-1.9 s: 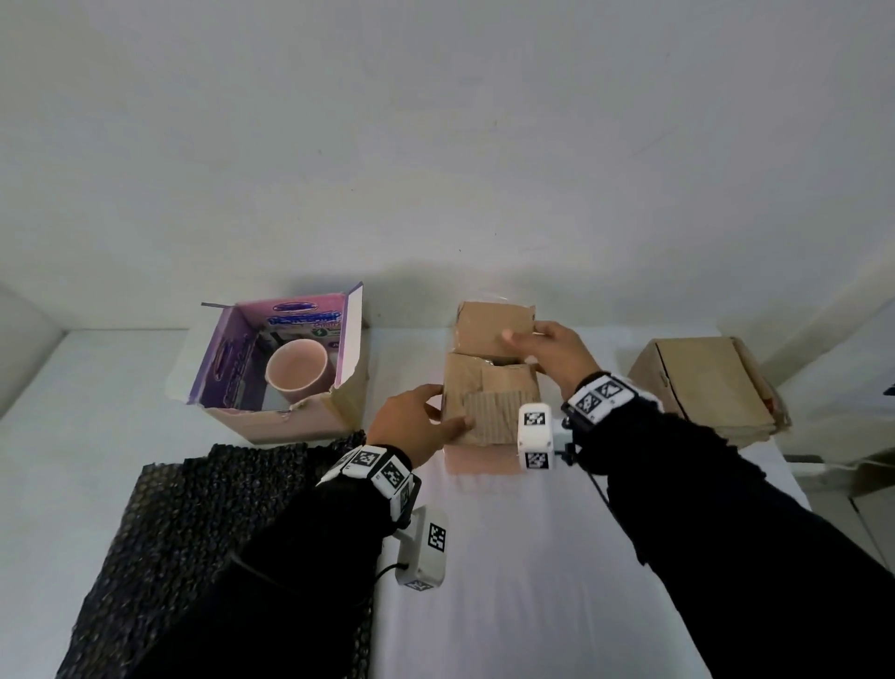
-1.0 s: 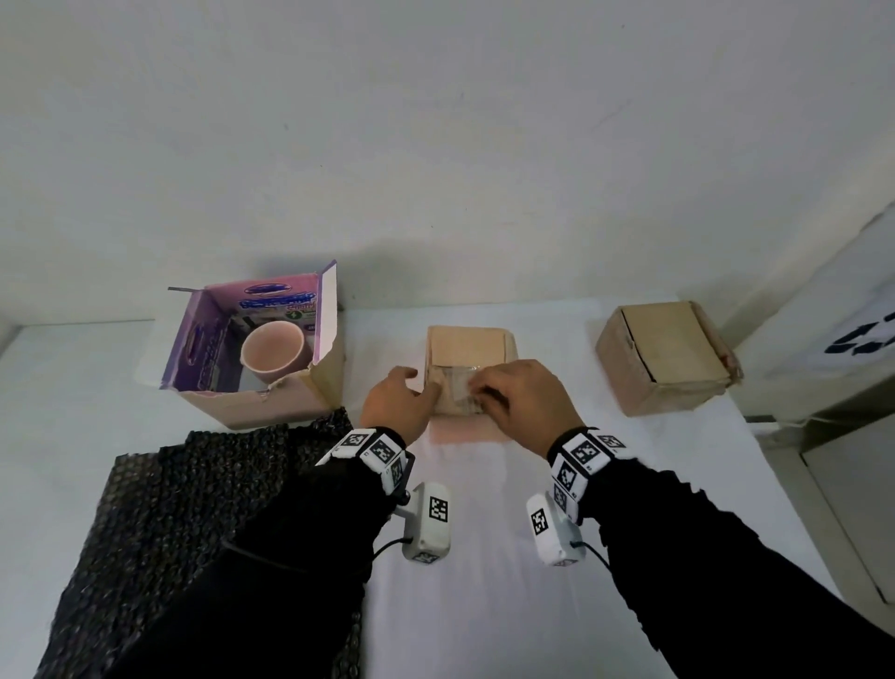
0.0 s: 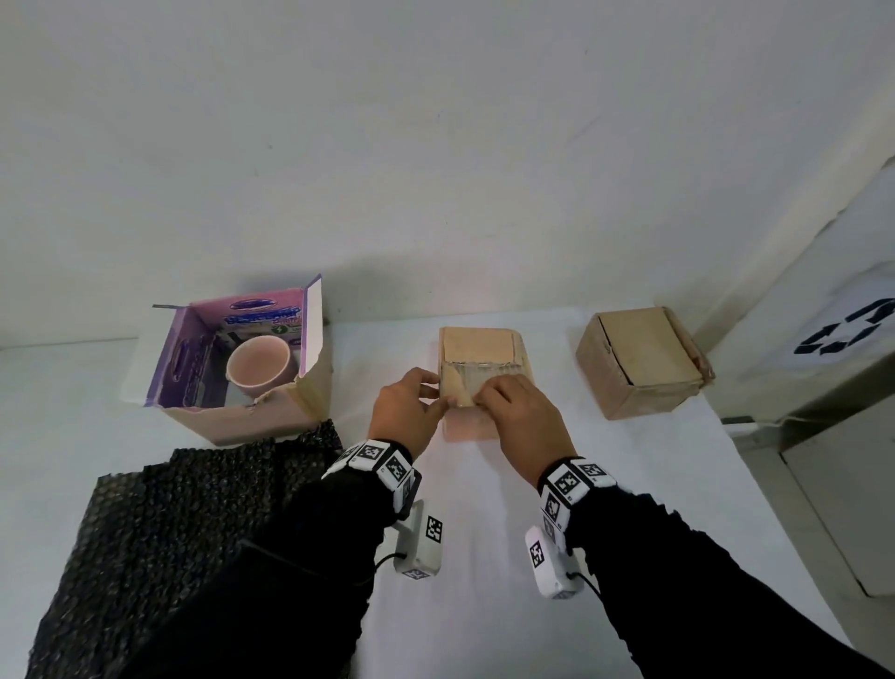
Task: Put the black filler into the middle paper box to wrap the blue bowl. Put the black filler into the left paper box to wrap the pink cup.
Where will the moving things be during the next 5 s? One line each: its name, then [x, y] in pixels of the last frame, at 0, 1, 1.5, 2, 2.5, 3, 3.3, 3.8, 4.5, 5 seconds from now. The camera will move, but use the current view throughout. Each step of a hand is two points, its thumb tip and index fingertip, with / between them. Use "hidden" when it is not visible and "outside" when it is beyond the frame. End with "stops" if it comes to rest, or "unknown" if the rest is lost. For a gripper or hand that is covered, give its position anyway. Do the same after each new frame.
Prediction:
small taped cardboard box: [482, 375] [497, 355] stops
black bubble wrap sheet: [224, 497] [253, 567] [204, 503] [216, 489] [189, 491] [175, 478] [178, 407] [219, 329] stops
left hand: [453, 398]/[438, 384] [217, 565]/[221, 525] [191, 539]/[122, 464] [157, 500]/[120, 493] [127, 461]/[144, 433] [139, 427]/[162, 427] [151, 385]/[151, 360] [198, 326]/[193, 307] [204, 366]/[205, 358] [195, 374]/[203, 368]
right hand: [497, 416]/[483, 406] [266, 534]/[271, 490] [229, 498]/[231, 479] [263, 480]/[278, 469] [171, 541]/[212, 458] [160, 455]/[196, 395] [218, 393]/[194, 366] [227, 329]/[221, 290] [248, 337]/[236, 317] [259, 334]/[249, 329]

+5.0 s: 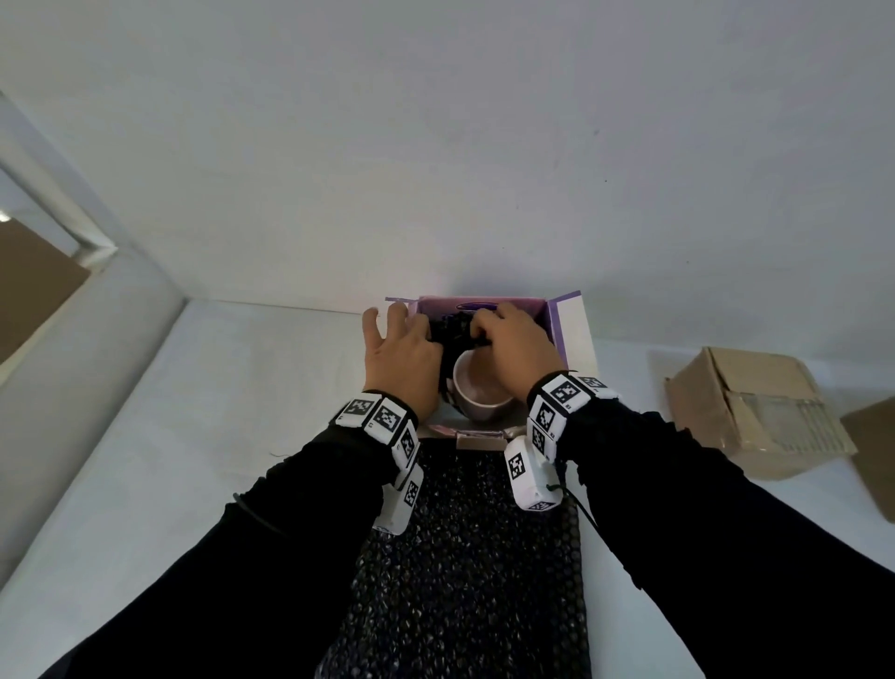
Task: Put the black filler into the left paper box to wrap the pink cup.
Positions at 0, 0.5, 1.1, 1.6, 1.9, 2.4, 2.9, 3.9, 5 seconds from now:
black bubble wrap sheet: [453, 337] [462, 339] [438, 424] stops
black bubble wrap sheet: [468, 546] [468, 546] [450, 563] [456, 554] [477, 533] [493, 480] [508, 370] [491, 329] [495, 343]
left hand: [421, 379]/[424, 372] [436, 369]/[439, 365] [421, 543]/[436, 507] [438, 590]/[457, 487] [452, 507]/[450, 497] [429, 475]/[449, 455] [456, 398]/[483, 375] [466, 337]/[475, 331] [461, 352]/[476, 338]
right hand: [491, 345]/[476, 335] [500, 338]/[486, 335] [479, 563]/[509, 505] [482, 545]/[478, 534] [478, 534]/[494, 474] [551, 481]/[537, 454] [532, 380]/[535, 353] [513, 346]/[511, 339] [515, 357]/[523, 355]

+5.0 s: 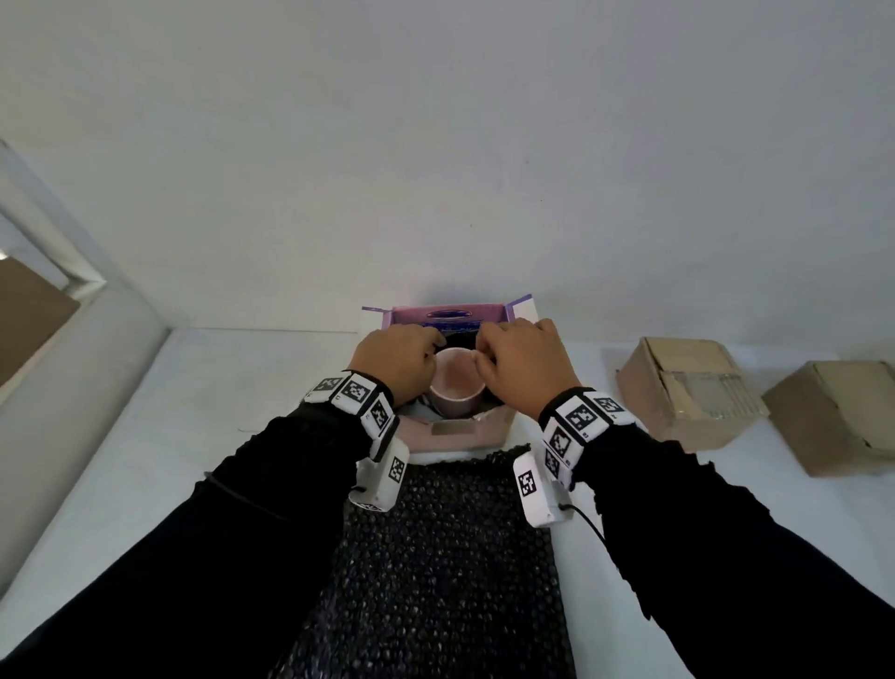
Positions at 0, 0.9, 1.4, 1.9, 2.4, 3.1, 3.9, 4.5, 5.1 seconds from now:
black bubble wrap sheet: [441, 574] [437, 604] [446, 583] [469, 505] [494, 487] [482, 407] [478, 341] [525, 319] [508, 332]
left hand: [431, 350]/[444, 339] [420, 596]/[420, 538] [411, 525]/[358, 457] [467, 479]/[476, 461] [412, 479]/[428, 445] [422, 466]/[408, 436] [424, 393]/[430, 362] [443, 391]/[442, 373] [448, 411]/[465, 368]
right hand: [477, 349]/[484, 348] [473, 567]/[495, 527] [506, 512]/[499, 504] [470, 506]/[469, 467] [547, 469]/[511, 438] [552, 441]/[537, 422] [513, 346]/[485, 337] [483, 388]/[502, 396] [514, 341]/[540, 289]

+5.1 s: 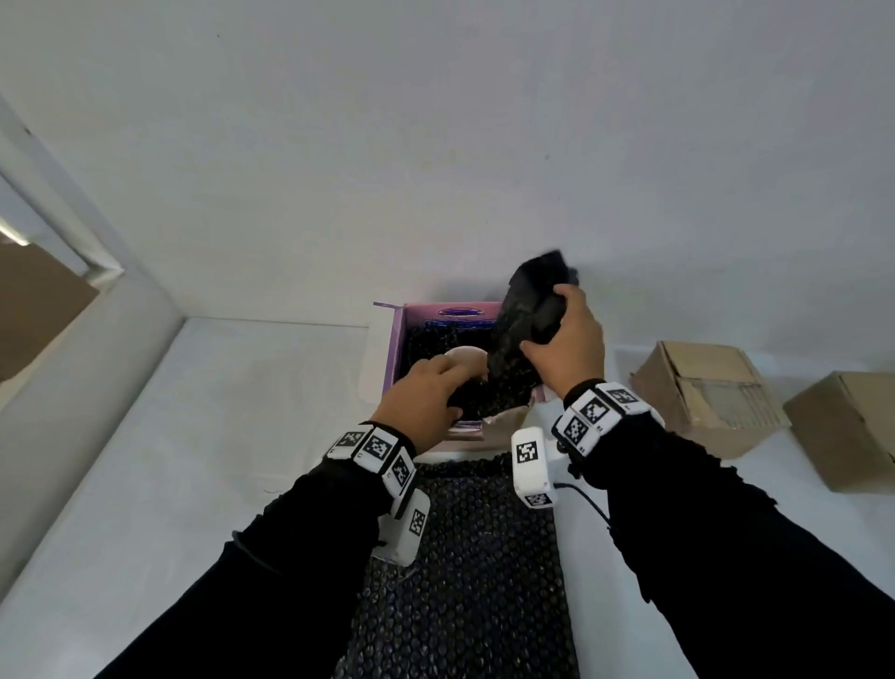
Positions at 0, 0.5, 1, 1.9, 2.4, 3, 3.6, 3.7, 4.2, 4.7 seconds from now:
black bubble wrap sheet: [520, 332] [479, 331] [487, 332] [490, 388] [485, 396] [475, 410] [520, 441] stops
black bubble wrap sheet: [468, 574] [468, 574] [468, 574] [468, 574] [468, 574] [468, 574] [468, 574] [468, 574] [450, 604] [460, 569]
left hand: [456, 410]/[476, 367] [459, 406]/[471, 402] [459, 410]/[465, 407] [462, 390]/[448, 406] [448, 377]/[433, 364] [458, 388]/[435, 391] [453, 463]/[449, 439] [446, 486]/[446, 461] [412, 623]/[424, 537] [437, 598]/[425, 492]
right hand: [526, 342]/[555, 289] [485, 366]/[498, 365] [496, 378]/[507, 388] [505, 368]/[503, 369] [501, 355]/[495, 352] [490, 372]/[495, 376] [507, 456]/[504, 433] [506, 497]/[506, 487] [498, 582]/[494, 501] [508, 541]/[500, 513]

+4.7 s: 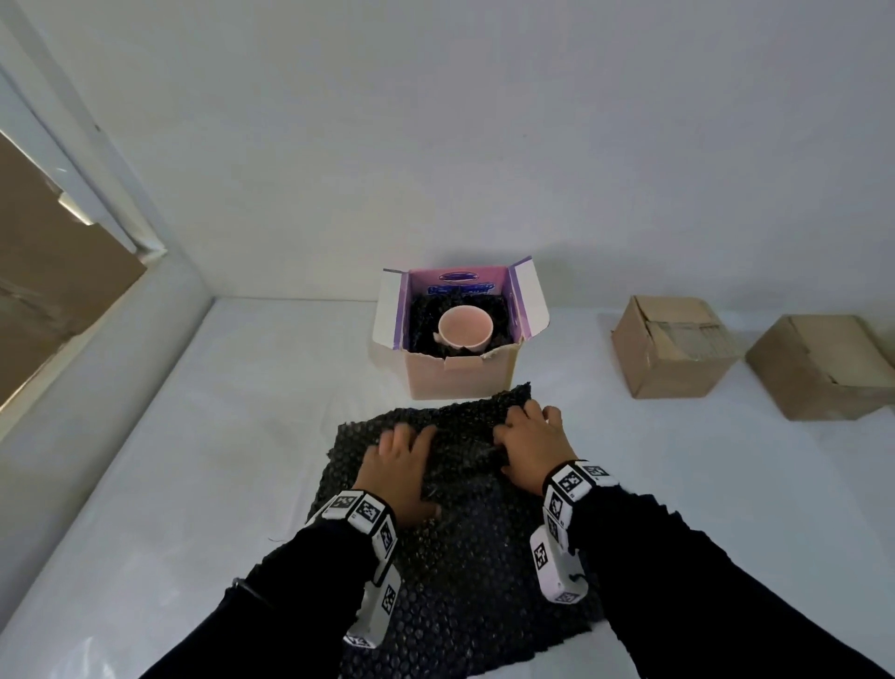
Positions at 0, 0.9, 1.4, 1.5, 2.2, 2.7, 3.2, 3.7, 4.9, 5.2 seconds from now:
black bubble wrap sheet: [466, 511] [482, 397] [489, 363] [487, 358] [439, 298] [434, 319] [430, 316] [432, 315] [423, 331] [424, 329]
left hand: [445, 506]/[432, 422] [440, 374]/[450, 359] [424, 365]/[435, 355] [428, 361]/[431, 351] [416, 333]/[418, 308] [414, 352]/[431, 324] [408, 330]/[419, 331] [450, 346]/[420, 353] [456, 376]/[421, 366] [441, 373]/[414, 364]
right hand: [504, 461]/[497, 440] [513, 356]/[512, 358] [521, 343]/[523, 340] [517, 346]/[525, 329] [482, 256]/[453, 242] [436, 307]/[419, 302] [443, 302]/[422, 295] [457, 286]/[452, 279] [442, 329]/[420, 326] [448, 335]/[435, 341]

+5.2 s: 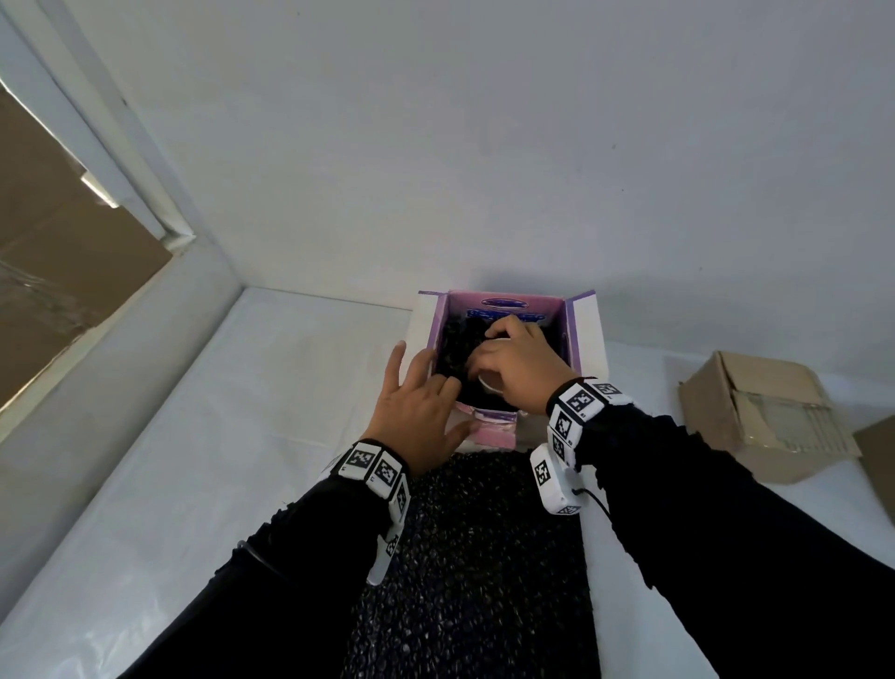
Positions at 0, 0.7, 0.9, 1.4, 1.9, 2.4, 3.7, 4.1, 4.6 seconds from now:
black bubble wrap sheet: [478, 563] [478, 563] [478, 563] [468, 606] [445, 611] [488, 432] [506, 337] [493, 349] [489, 379]
left hand: [471, 424]/[441, 407] [433, 420]/[453, 387] [437, 409]/[458, 390] [441, 535]/[443, 462] [423, 514]/[410, 419] [406, 332]/[398, 320] [469, 400]/[458, 390] [481, 402]/[444, 408] [506, 494]/[461, 458]
right hand: [484, 376]/[469, 379] [488, 409]/[488, 407] [517, 429]/[512, 414] [519, 548]/[549, 472] [481, 524]/[486, 488] [619, 316]/[592, 304] [525, 411]/[536, 382] [517, 404]/[536, 408] [503, 479]/[522, 466]

